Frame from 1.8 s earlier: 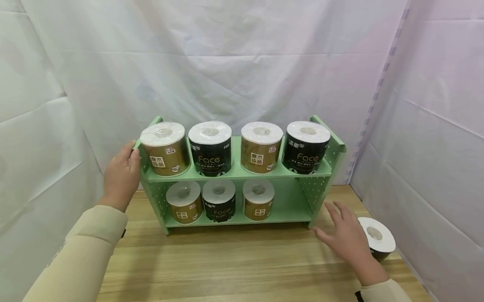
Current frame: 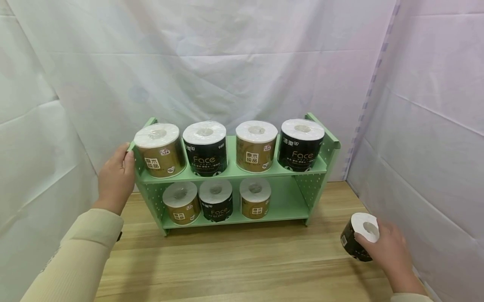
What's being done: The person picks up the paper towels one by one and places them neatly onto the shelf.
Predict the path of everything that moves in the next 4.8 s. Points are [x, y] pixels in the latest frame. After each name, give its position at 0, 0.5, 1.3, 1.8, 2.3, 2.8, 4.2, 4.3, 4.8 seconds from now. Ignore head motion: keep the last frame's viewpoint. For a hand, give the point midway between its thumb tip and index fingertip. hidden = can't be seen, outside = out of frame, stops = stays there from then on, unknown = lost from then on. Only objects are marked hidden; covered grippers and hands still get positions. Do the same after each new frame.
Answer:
black-wrapped paper roll: [361, 236] [362, 236] [363, 236] [364, 236] [365, 236] [365, 236] [360, 237] [358, 237] [351, 237]
right hand: [370, 228] [374, 232] [376, 235] [377, 236] [373, 237] [373, 237] [369, 237] [368, 237] [359, 236]

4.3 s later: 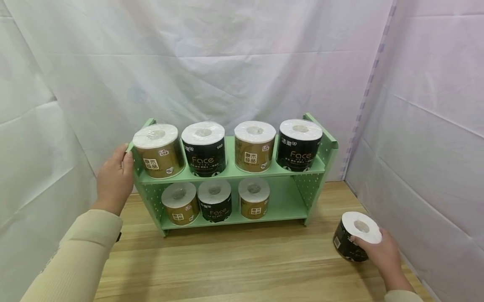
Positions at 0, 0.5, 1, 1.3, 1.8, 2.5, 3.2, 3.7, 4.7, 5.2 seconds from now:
black-wrapped paper roll: [356, 236] [349, 236] [340, 234] [335, 232] [328, 231] [316, 225] [304, 218] [297, 211] [290, 203] [290, 198]
right hand: [366, 236] [357, 235] [350, 233] [345, 231] [337, 229] [327, 224] [311, 214] [304, 209] [294, 200] [293, 196]

